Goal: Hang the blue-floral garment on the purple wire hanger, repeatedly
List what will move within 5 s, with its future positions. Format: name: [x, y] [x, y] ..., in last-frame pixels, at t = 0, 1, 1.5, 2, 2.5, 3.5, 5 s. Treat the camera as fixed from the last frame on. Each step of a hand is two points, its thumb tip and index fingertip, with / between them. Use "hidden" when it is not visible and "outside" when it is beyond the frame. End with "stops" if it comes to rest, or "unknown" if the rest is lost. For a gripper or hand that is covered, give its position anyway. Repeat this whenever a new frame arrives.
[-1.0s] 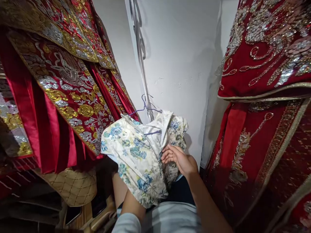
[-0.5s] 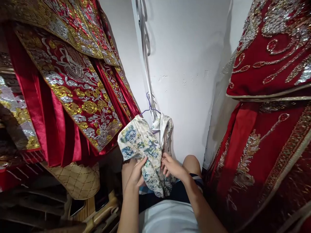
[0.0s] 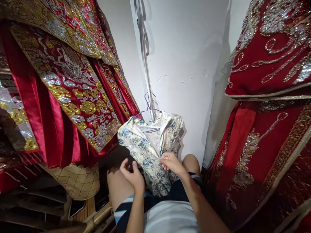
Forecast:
white blue-floral garment: [152, 149] [153, 151] [151, 148] [163, 151] [164, 171] [154, 149] [157, 139]
purple wire hanger: [150, 118] [150, 118] [150, 118] [150, 118] [150, 118] [150, 118] [142, 108]
left hand: [136, 161]/[131, 158] [144, 127]/[144, 121] unknown
right hand: [159, 161]/[161, 163] [150, 121]/[152, 122] [155, 141]/[157, 143] [168, 159]/[170, 163] [163, 148]/[158, 151] [168, 124]/[170, 128] [183, 102]/[177, 110]

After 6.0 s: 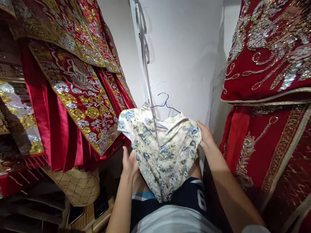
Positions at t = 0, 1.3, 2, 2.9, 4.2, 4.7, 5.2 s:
white blue-floral garment: [159, 149] [152, 149] [155, 150] [160, 148] [163, 164] [158, 164] [157, 162]
purple wire hanger: [164, 115] [152, 122] [152, 122] [152, 122] [152, 122] [152, 122] [160, 124]
left hand: [129, 146]/[142, 142] [159, 166]/[158, 161] [159, 166]/[160, 168] [128, 145]/[128, 144] [150, 171]/[144, 177] [131, 155]/[130, 156] [135, 126]/[138, 122]
right hand: [193, 120]/[193, 125] [158, 164]/[159, 170] [156, 124]/[155, 128] [160, 151]/[162, 156] [171, 134]/[171, 130] [173, 133]/[172, 133] [174, 136]/[171, 133]

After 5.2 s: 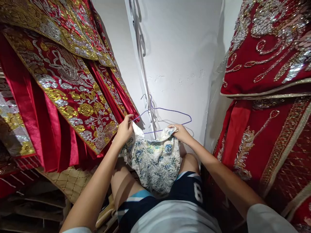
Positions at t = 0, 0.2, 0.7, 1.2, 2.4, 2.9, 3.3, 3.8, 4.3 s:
white blue-floral garment: [155, 159] [161, 150] [163, 146] [159, 146] hidden [149, 156] [148, 153] stops
purple wire hanger: [158, 120] [156, 115] [152, 115] [153, 112] hidden hidden [149, 121] stops
left hand: [133, 123]/[135, 119] [132, 123]/[136, 120] [133, 121]/[133, 124] [124, 123]/[123, 121] unknown
right hand: [173, 132]/[169, 129] [184, 124]/[181, 114] [178, 117]/[176, 115] [191, 111]/[186, 114] [170, 186]/[152, 159] [170, 149]/[167, 157] [157, 157]/[160, 164] [157, 154]/[160, 159] [160, 155]/[163, 159]

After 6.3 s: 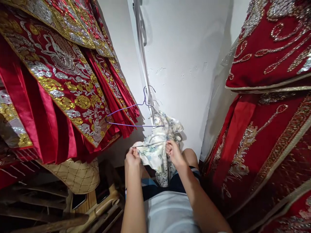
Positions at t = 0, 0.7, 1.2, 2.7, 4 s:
white blue-floral garment: [161, 148] [162, 164] [150, 155] [161, 143] [156, 141]
purple wire hanger: [141, 115] [141, 115] [141, 115] [151, 110] [156, 105]
left hand: [134, 141]/[133, 147] [158, 150]/[160, 149] [128, 147]/[126, 148] [129, 118]/[128, 118] unknown
right hand: [167, 141]/[169, 145] [161, 147]/[160, 145] [164, 122]/[164, 124] [185, 123]/[178, 125] [195, 113]/[193, 118]

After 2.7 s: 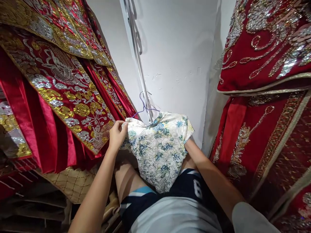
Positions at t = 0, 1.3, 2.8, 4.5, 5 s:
white blue-floral garment: [159, 148] [155, 145] [149, 148] [150, 144] [162, 149]
purple wire hanger: [148, 115] [152, 111] [144, 120] stops
right hand: [183, 126]/[176, 129] [191, 117]/[190, 121] [157, 156]/[158, 164] [154, 144]/[153, 150] [164, 158]/[168, 165]

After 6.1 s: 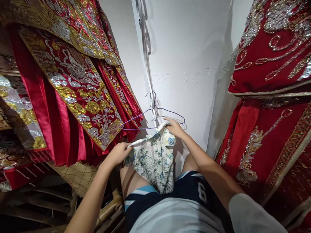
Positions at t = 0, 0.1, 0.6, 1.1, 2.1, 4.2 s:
white blue-floral garment: [155, 159] [152, 156] [155, 153] [160, 158] [163, 148] [150, 148]
purple wire hanger: [153, 119] [153, 119] [153, 119] [163, 118] [157, 116] [154, 119]
left hand: [132, 148]/[130, 153] [130, 142]/[131, 145] [127, 137]/[127, 139] [136, 121]/[140, 118] [133, 121]/[133, 122] [146, 165]/[150, 158]
right hand: [167, 128]/[163, 125] [168, 129]/[167, 131] [174, 130]/[173, 131] [178, 135]/[174, 126] [186, 117]/[182, 121] [161, 153]/[166, 162]

